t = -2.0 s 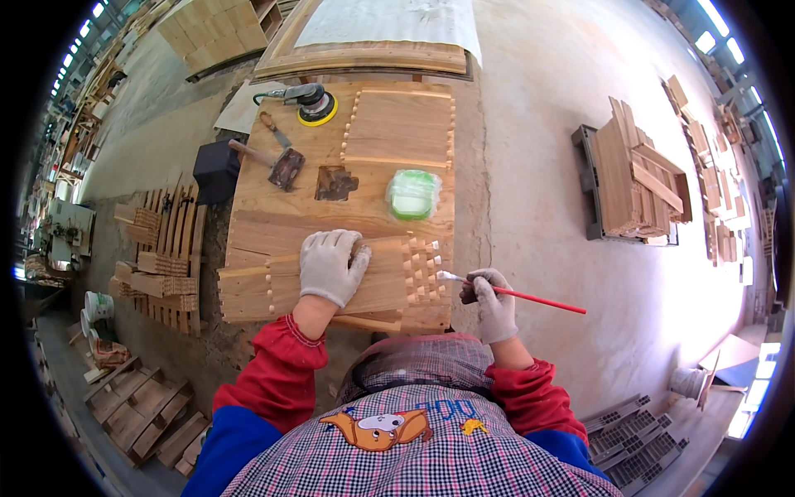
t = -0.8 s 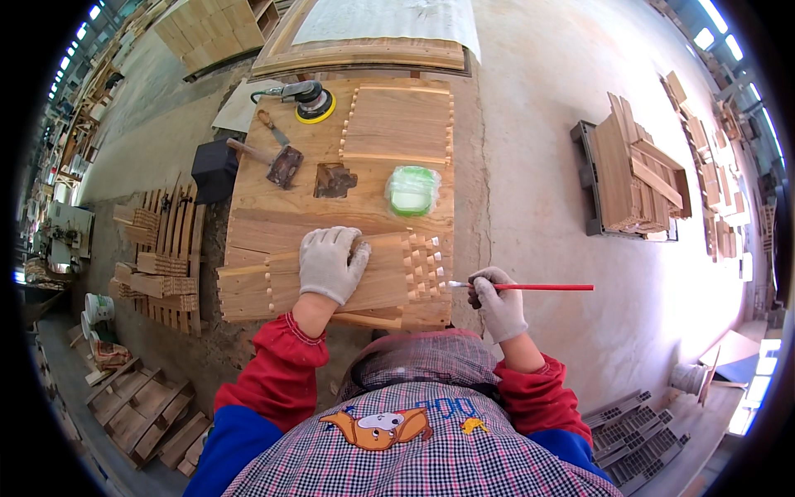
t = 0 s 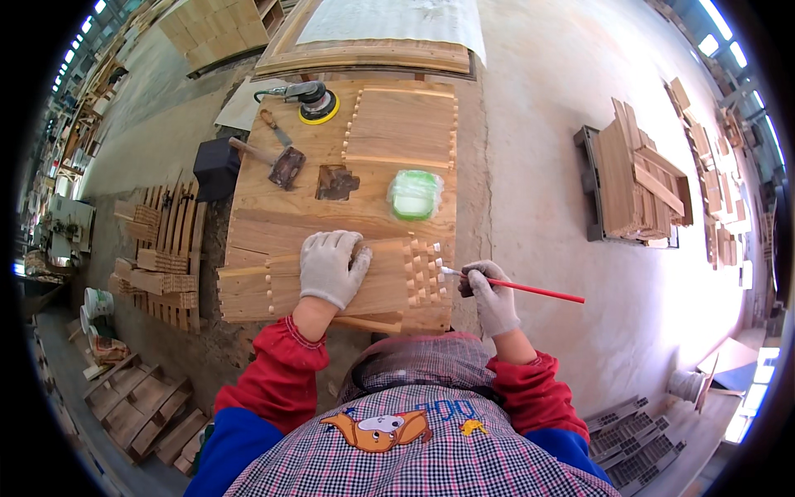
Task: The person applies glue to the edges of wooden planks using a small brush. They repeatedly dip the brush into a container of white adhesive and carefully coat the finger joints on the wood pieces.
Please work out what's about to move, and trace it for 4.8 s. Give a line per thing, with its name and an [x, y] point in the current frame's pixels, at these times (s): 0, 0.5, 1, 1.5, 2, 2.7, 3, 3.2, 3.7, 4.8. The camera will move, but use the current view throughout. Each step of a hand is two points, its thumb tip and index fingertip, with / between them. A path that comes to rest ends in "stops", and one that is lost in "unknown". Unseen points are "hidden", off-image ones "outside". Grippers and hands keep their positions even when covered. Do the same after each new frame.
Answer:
red-handled glue brush: [513, 286] [506, 265] [510, 271] [514, 281] [530, 274] [512, 272] [513, 265] [512, 274] stops
right hand: [471, 273]/[464, 273] [466, 251]/[459, 250] [471, 259]/[464, 259] [474, 267]/[468, 267] [497, 256]/[490, 255] [471, 257]/[465, 255] [472, 251]/[465, 252] [471, 257]/[464, 256] [474, 255]/[468, 253] [468, 263]/[462, 262]

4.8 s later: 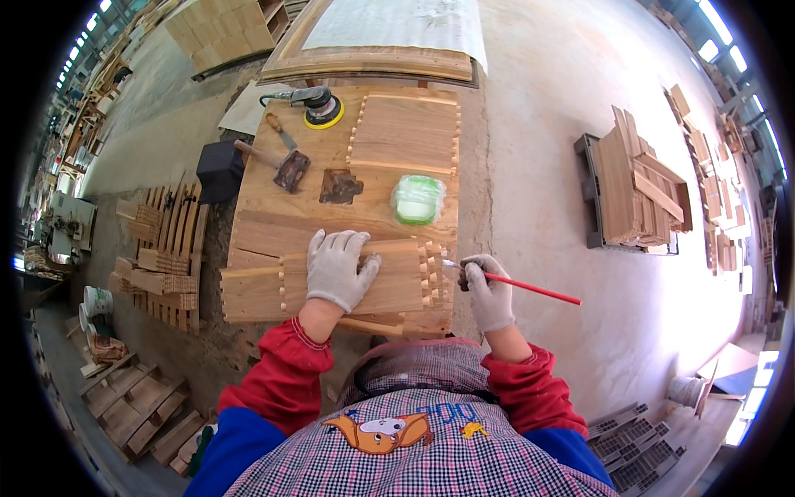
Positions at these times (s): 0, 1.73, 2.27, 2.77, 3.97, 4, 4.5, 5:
red-handled glue brush: [512, 282] [517, 304] [516, 305] [515, 311] [514, 319] [514, 319] [511, 315] [516, 287]
right hand: [470, 267]/[464, 265] [474, 291]/[467, 290] [471, 292]/[466, 292] [474, 291]/[468, 290] [472, 303]/[466, 304] [473, 304]/[467, 305] [471, 297]/[465, 295] [474, 270]/[468, 267]

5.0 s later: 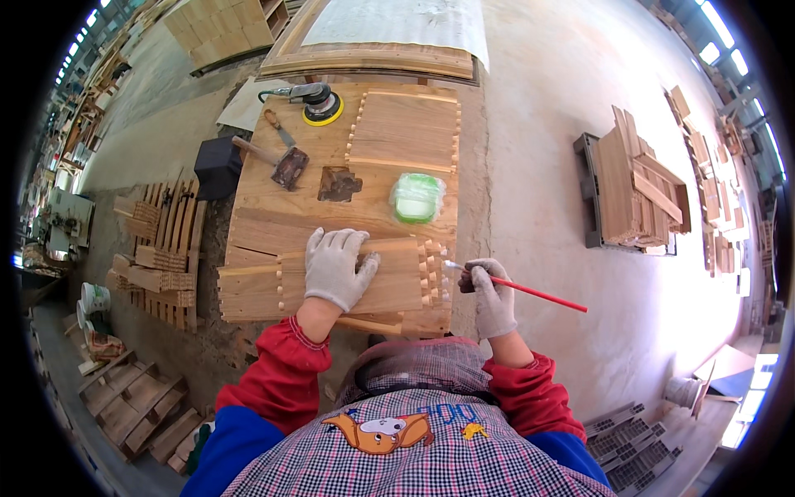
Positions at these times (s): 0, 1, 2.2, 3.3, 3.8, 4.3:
red-handled glue brush: [515, 287] [509, 281] [516, 281] [515, 261] [489, 295] [494, 297]
finger-jointed wooden plank: [352, 278] [350, 276] [368, 279] stops
left hand: [373, 257]/[364, 237] [290, 266]/[275, 245] [305, 274]/[289, 252] [386, 261]/[375, 237] stops
right hand: [474, 269]/[467, 266] [470, 263]/[463, 262] [475, 259]/[468, 257] [471, 250]/[464, 249] [463, 267]/[459, 256] [472, 273]/[466, 262]

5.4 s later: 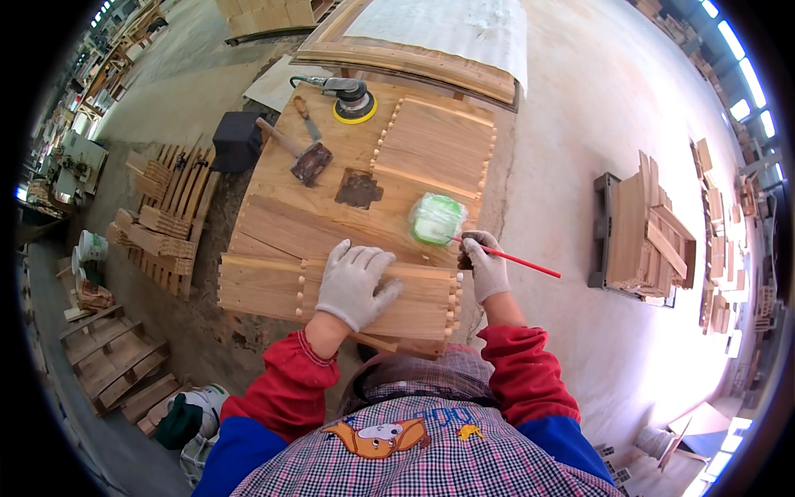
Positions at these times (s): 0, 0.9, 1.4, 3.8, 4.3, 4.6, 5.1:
red-handled glue brush: [504, 255] [496, 259] [531, 310] [528, 313] [531, 315] [533, 320] [528, 327]
right hand: [469, 238]/[464, 236] [482, 243]/[476, 242] [507, 293]/[497, 290] [496, 294]/[488, 293] [502, 297]/[493, 296] [502, 304]/[493, 302] [491, 312]/[482, 311]

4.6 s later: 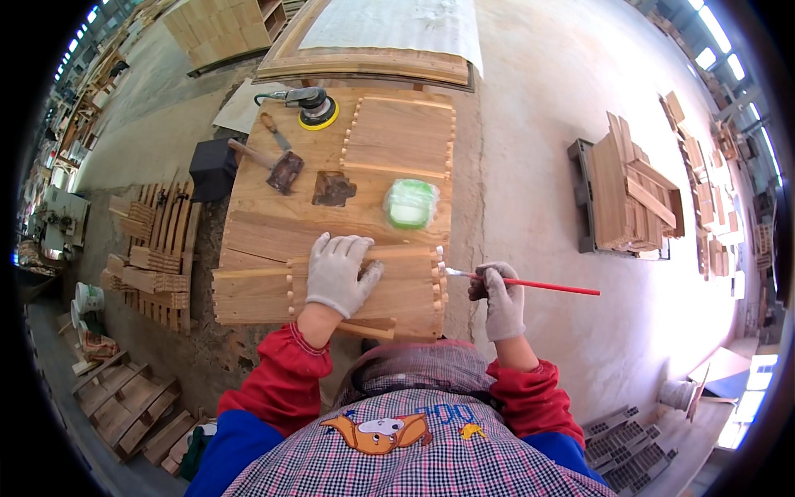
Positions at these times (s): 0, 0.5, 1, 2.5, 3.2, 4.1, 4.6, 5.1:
red-handled glue brush: [522, 282] [517, 290] [521, 297] [523, 301] [514, 284] [515, 270] [523, 268] [527, 274]
finger-jointed wooden plank: [364, 283] [364, 283] hidden hidden [364, 284] [365, 283] [370, 283] [385, 281]
right hand: [488, 271]/[478, 272] [478, 281]/[469, 283] [482, 285]/[475, 285] [482, 291]/[475, 294] [475, 272]/[467, 271] [483, 254]/[475, 253] [499, 251]/[489, 249] [493, 258]/[485, 259]

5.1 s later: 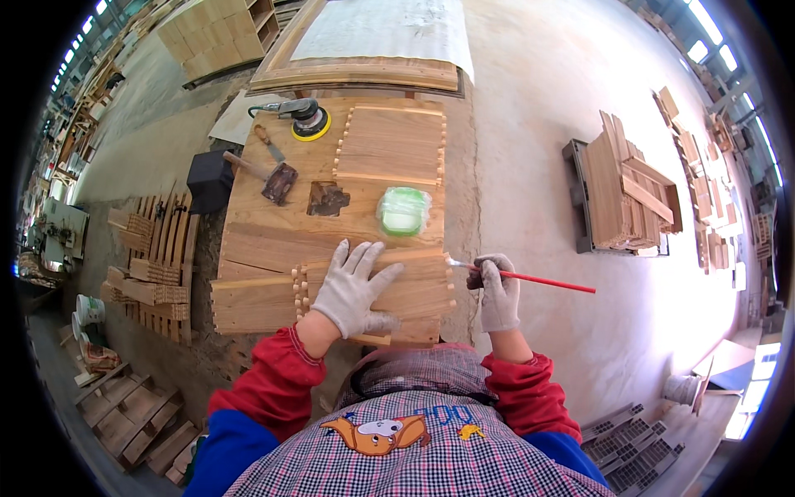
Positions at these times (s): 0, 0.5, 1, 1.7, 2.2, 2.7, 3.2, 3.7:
red-handled glue brush: [520, 277] [520, 250] [527, 281] [522, 286] [527, 286] [523, 301] [515, 315] [513, 324]
right hand: [486, 263]/[478, 264] [491, 243]/[481, 247] [492, 265]/[482, 264] [484, 274]/[475, 277] [489, 272]/[478, 277] [488, 284]/[480, 280] [483, 294]/[477, 289] [481, 302]/[475, 296]

